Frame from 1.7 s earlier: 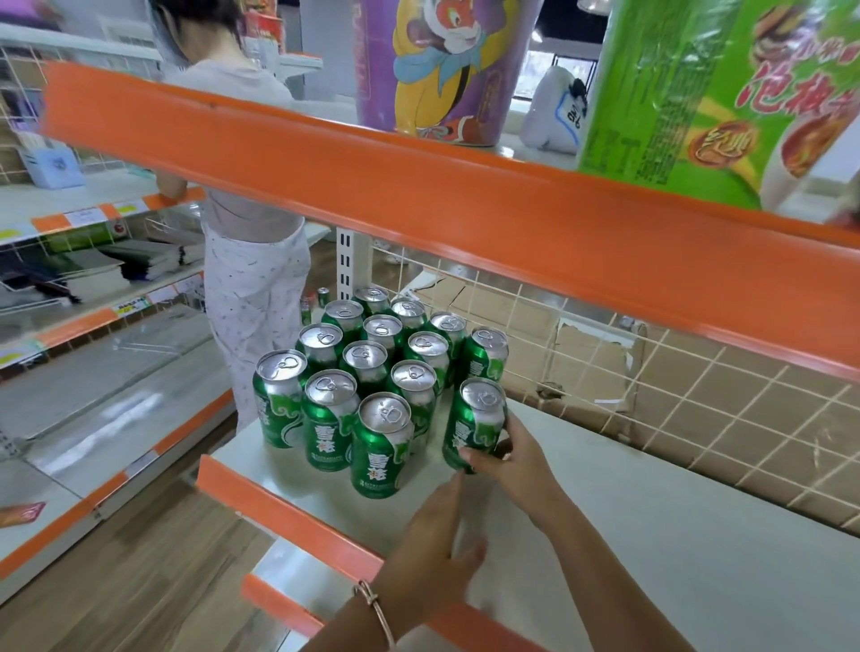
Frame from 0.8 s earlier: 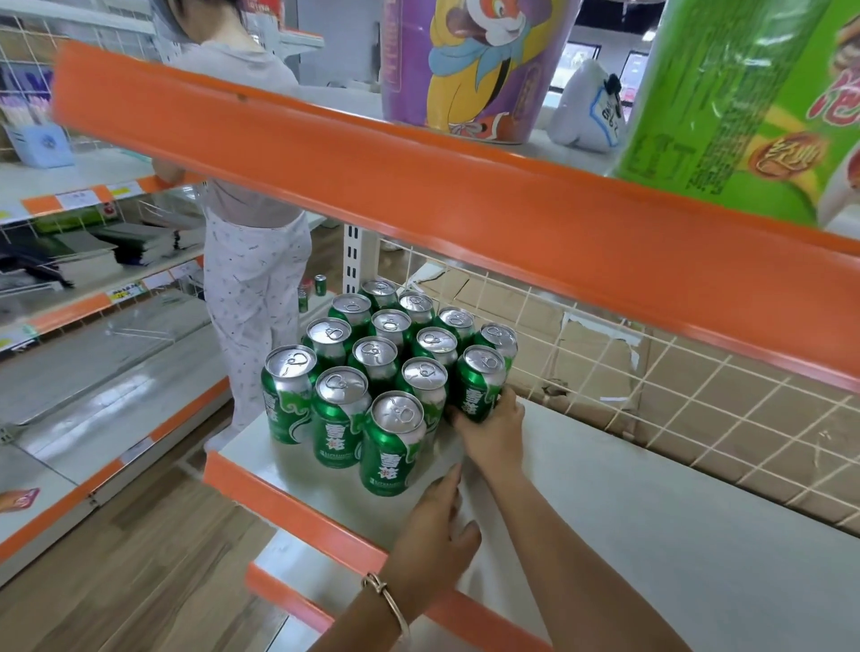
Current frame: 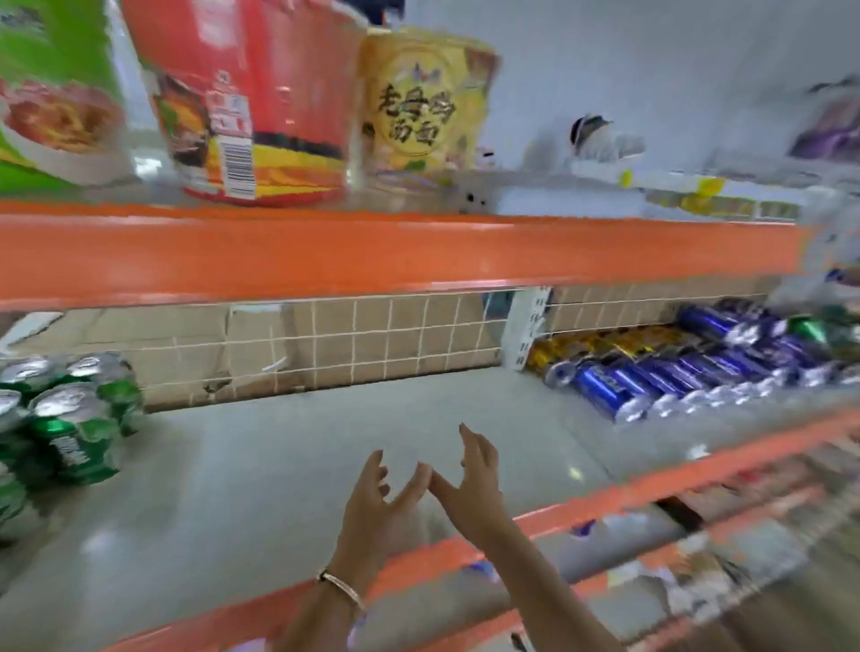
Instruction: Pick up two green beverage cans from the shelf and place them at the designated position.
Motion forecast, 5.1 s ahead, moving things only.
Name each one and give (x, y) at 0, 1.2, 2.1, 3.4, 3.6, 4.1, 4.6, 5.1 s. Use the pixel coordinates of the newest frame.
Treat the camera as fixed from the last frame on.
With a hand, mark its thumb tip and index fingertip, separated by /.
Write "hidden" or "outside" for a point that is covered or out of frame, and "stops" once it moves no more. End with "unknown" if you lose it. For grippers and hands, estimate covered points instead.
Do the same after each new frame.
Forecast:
green Sprite can: hidden (816, 329) (816, 329) (808, 326) (809, 326) (778, 318) (764, 374) (817, 541)
green Sprite can: hidden (852, 323) (852, 323) (859, 324) (857, 322) (819, 306) (812, 348) outside
left hand: (430, 468)/(384, 445) outside/(824, 382) outside/(826, 329) (848, 311)/(836, 318) (847, 311)/(838, 318) (821, 299)/(796, 305) (803, 350)/(771, 355) outside/(798, 502)
right hand: (417, 465)/(460, 422) outside (847, 331)/(848, 323) (842, 320)/(843, 325) (845, 323)/(850, 321) (814, 306)/(791, 308) (808, 351)/(768, 359) (829, 467)/(837, 490)

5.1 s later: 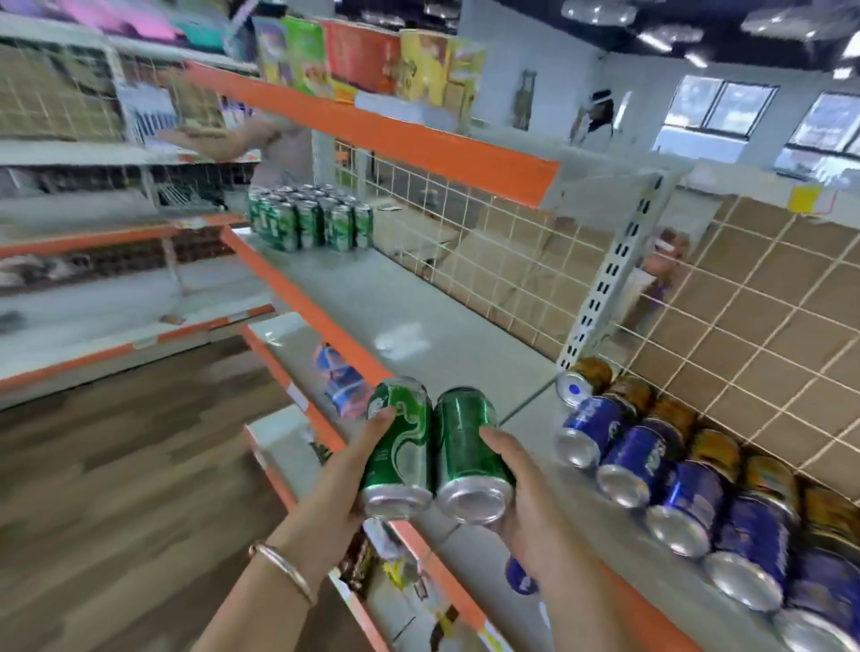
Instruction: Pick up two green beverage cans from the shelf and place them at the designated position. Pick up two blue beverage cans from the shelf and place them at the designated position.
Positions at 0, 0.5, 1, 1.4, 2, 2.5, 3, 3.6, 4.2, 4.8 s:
green Sprite can: (398, 448) (295, 358) (282, 273) (276, 258) (258, 249) (279, 237) (299, 241) stops
green Sprite can: (470, 454) (347, 349) (326, 275) (324, 262) (320, 236) stops
left hand: (399, 419)/(422, 423) (296, 334)/(316, 343) (289, 251)/(293, 265) (283, 240)/(285, 253) (259, 236)/(268, 240) (274, 236)/(284, 226) (291, 247)/(291, 231) (321, 254)/(335, 268) (391, 423)/(399, 428) outside
right hand: (475, 439)/(450, 445) (336, 344)/(329, 351) (312, 285)/(318, 271) (303, 263)/(324, 254) (299, 233)/(322, 223) (273, 245)/(283, 235) (286, 247)/(295, 245) (331, 270)/(342, 252) (425, 433)/(447, 426) outside

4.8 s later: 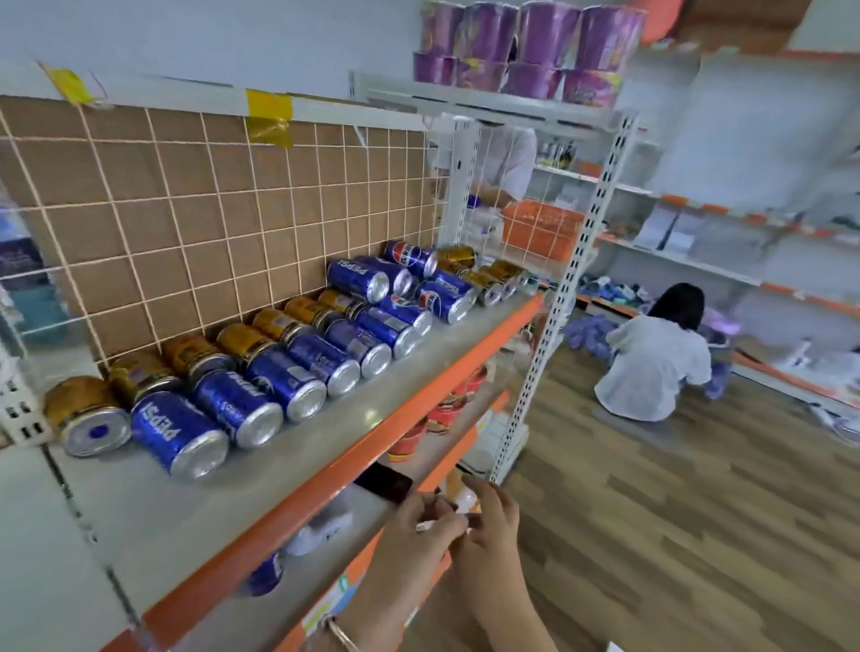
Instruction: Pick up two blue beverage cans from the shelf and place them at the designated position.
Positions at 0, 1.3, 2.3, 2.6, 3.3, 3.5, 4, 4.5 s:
blue Pepsi can: (357, 280) (369, 275) (378, 264) (377, 280) (341, 364) (282, 474) outside hidden
blue Pepsi can: (386, 274) (386, 274) (393, 251) (416, 252) (357, 323) (321, 388) outside hidden
left hand: (471, 525)/(455, 521) (362, 276)/(364, 283) (366, 239)/(380, 249) (365, 256)/(353, 255) (338, 328)/(327, 332) (257, 451)/(284, 442) unknown
right hand: (443, 512)/(455, 476) (373, 294)/(377, 260) (390, 274)/(390, 239) (408, 264)/(401, 247) (345, 341)/(331, 347) (312, 413)/(278, 420) outside unknown

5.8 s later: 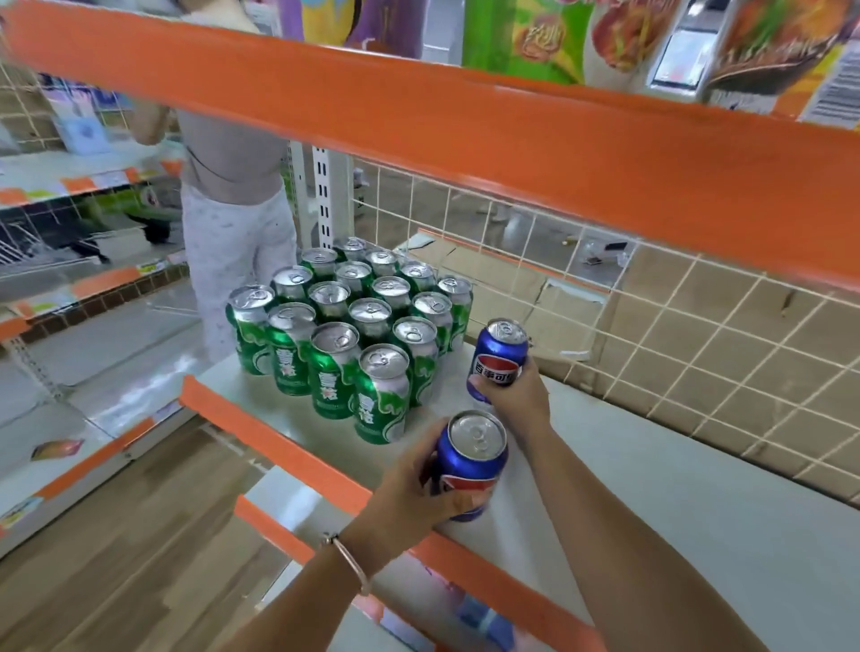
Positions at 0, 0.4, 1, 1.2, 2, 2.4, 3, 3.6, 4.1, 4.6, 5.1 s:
blue Pepsi can: (469, 464) (469, 465) (465, 451) (462, 427) (472, 356) (470, 350) stops
blue Pepsi can: (499, 360) (492, 337) (488, 328) (492, 322) stops
left hand: (487, 495)/(467, 427) (478, 497)/(468, 422) (482, 481)/(472, 422) (473, 418)/(469, 405) (439, 453)/(426, 407) (461, 453)/(453, 428) (857, 631)/(794, 568) outside outside outside outside
right hand: (471, 381)/(504, 357) (470, 354)/(502, 341) (484, 360)/(507, 340) (479, 434)/(473, 397) (452, 381)/(486, 345) (456, 380)/(487, 342) outside outside outside outside outside

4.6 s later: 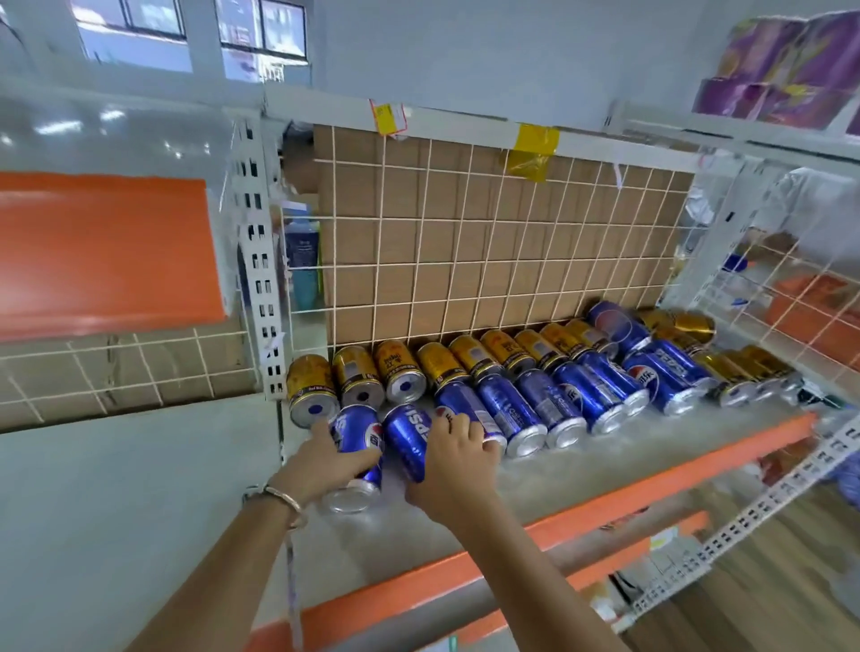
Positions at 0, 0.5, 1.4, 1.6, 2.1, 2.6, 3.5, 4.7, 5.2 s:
blue Pepsi can: (355, 454) (342, 474) (273, 595) outside outside outside outside outside outside
blue Pepsi can: (414, 441) (415, 470) (374, 540) (275, 603) outside outside outside outside outside
blue Pepsi can: (470, 417) (470, 417) (470, 417) (470, 417) (470, 417) (470, 417) (470, 417) (470, 417) (232, 475)
left hand: (382, 453)/(342, 429) (382, 477)/(348, 477) (288, 571)/(298, 561) outside outside unknown
right hand: (406, 481)/(440, 420) (402, 473)/(431, 450) (373, 532)/(333, 539) (252, 614)/(220, 606) outside outside outside outside (102, 526)/(185, 459)

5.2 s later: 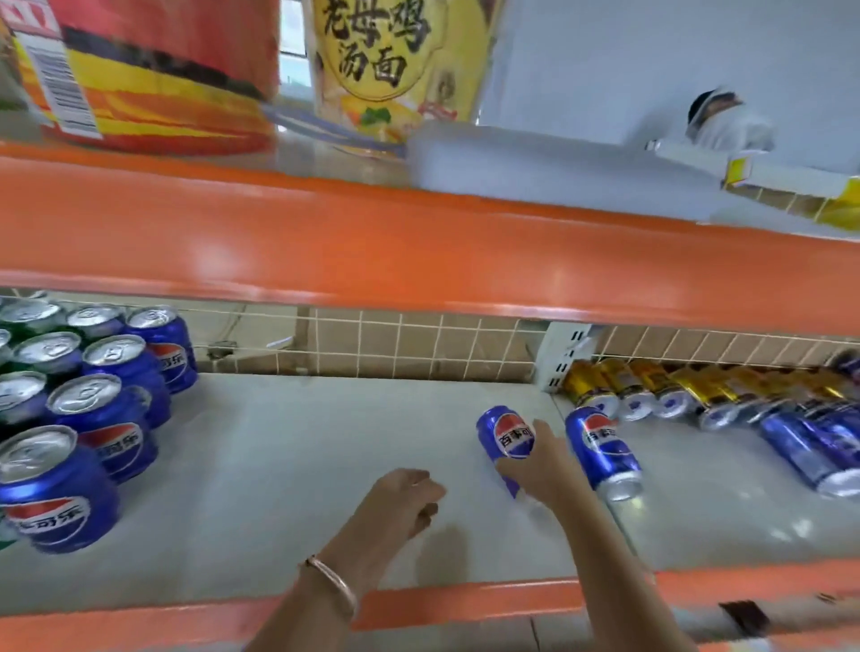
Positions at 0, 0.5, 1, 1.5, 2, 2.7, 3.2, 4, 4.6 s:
blue Pepsi can: (512, 446) (481, 479) (449, 479) (282, 479) (272, 501) (269, 487) (231, 427) (194, 386) hidden
blue Pepsi can: (602, 453) (567, 447) (508, 451) (337, 430) (237, 369) (172, 345) (172, 345) (172, 345) hidden
left hand: (448, 489)/(438, 481) (561, 476)/(510, 474) (533, 487)/(507, 495) (296, 530)/(264, 481) (218, 569)/(198, 496) (225, 521)/(205, 474) (191, 450)/(193, 420) (197, 484)/(203, 463) (532, 486)/(524, 481)
right hand: (497, 460)/(534, 425) (619, 427)/(622, 429) (543, 467)/(544, 477) (314, 476)/(325, 442) (207, 403)/(234, 368) (231, 408)/(239, 387) (197, 475)/(196, 423) (200, 413)/(262, 370) (556, 507)/(595, 475)

